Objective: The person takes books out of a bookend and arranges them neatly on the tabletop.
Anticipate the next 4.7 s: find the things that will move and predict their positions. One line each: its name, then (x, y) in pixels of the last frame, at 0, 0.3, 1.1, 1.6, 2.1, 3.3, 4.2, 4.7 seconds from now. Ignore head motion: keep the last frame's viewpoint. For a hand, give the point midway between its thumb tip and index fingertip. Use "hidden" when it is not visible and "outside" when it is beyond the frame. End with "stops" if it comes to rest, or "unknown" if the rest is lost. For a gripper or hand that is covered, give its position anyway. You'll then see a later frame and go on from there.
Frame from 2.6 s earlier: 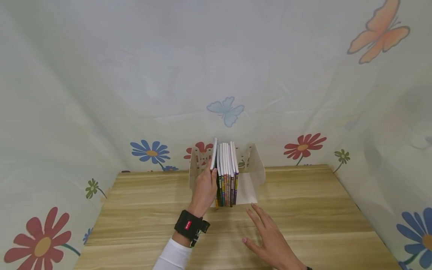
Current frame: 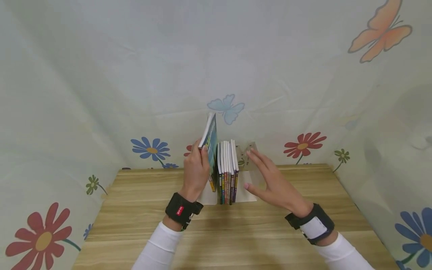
blue geography book with Big Ben cover: (211, 149) (211, 146) (211, 136) (220, 139) (231, 152) (232, 173) (237, 174) (240, 179)
left hand: (209, 143) (208, 140) (199, 130) (197, 132) (203, 138) (197, 154) (212, 181) (218, 189)
right hand: (249, 169) (249, 166) (250, 159) (255, 156) (262, 149) (265, 160) (270, 164) (272, 169)

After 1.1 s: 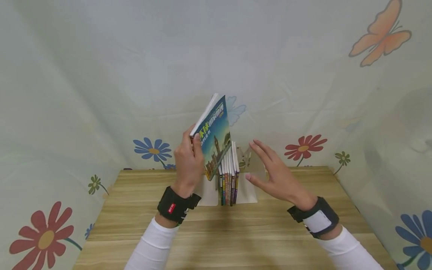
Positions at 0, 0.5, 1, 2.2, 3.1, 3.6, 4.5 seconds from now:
blue geography book with Big Ben cover: (213, 137) (222, 140) (233, 152) (234, 173) (239, 174) (242, 180) (239, 201)
left hand: (202, 131) (200, 133) (206, 139) (200, 155) (214, 181) (220, 190) (213, 200)
right hand: (252, 160) (257, 157) (264, 150) (266, 161) (272, 165) (274, 170) (267, 191)

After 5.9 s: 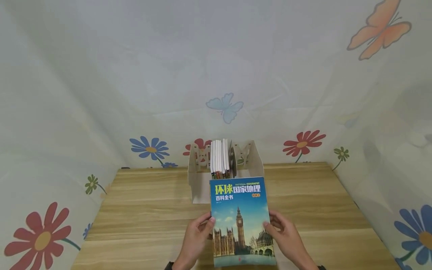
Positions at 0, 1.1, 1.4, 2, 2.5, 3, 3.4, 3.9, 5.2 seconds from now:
blue geography book with Big Ben cover: (241, 221) (243, 228) (244, 230) (246, 233) stops
left hand: (218, 212) (220, 219) (222, 222) (223, 225) (224, 227) (222, 226) (219, 223) (216, 217) (213, 198)
right hand: (265, 212) (263, 219) (264, 222) (266, 224) (265, 227) (266, 227) (267, 226) (265, 219) (258, 213)

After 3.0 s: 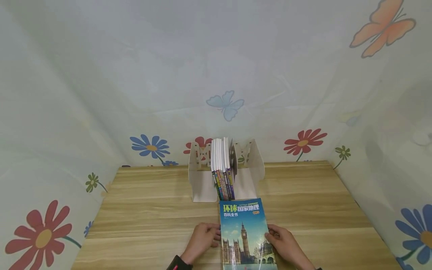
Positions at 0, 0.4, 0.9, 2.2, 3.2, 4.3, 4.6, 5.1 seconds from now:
left hand: (222, 224) (219, 222) (216, 216) (214, 197) (213, 182) (217, 172) stops
right hand: (267, 226) (268, 225) (266, 218) (259, 212) unknown

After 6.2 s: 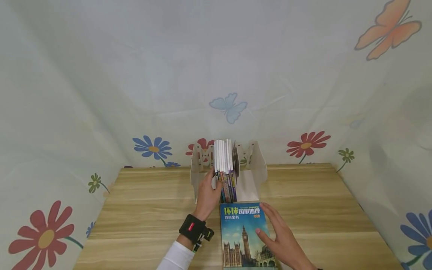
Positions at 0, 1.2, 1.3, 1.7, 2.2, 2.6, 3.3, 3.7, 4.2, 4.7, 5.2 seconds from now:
dark Sherlock Holmes book with cartoon cover: (215, 171) (213, 169) (212, 169) (212, 168) (212, 166) (211, 164) (210, 160) (210, 157) (208, 153) (206, 148) (203, 144)
left hand: (221, 171) (220, 172) (220, 172) (219, 170) (219, 167) (219, 168) (216, 162) (214, 158) (210, 154) (207, 151) (203, 148)
right hand: (259, 214) (261, 206) (261, 205) (261, 202) (260, 195) (260, 191) (259, 186) (258, 183) (258, 179) (256, 175) (257, 171)

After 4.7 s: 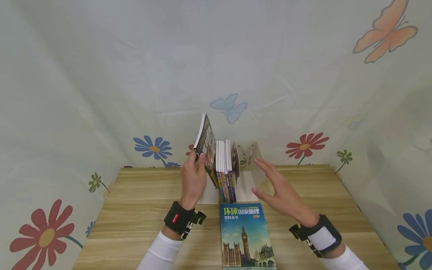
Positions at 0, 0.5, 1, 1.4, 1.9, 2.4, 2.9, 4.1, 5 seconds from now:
dark Sherlock Holmes book with cartoon cover: (207, 149) (204, 144) (206, 137) (213, 138) (218, 148) (226, 160) (229, 174) (236, 187) (238, 190)
left hand: (207, 151) (203, 148) (195, 145) (198, 148) (203, 157) (204, 165) (205, 174) (209, 183) (226, 207)
right hand: (256, 175) (257, 171) (255, 167) (253, 162) (252, 159) (258, 157) (261, 157) (268, 176) (271, 182)

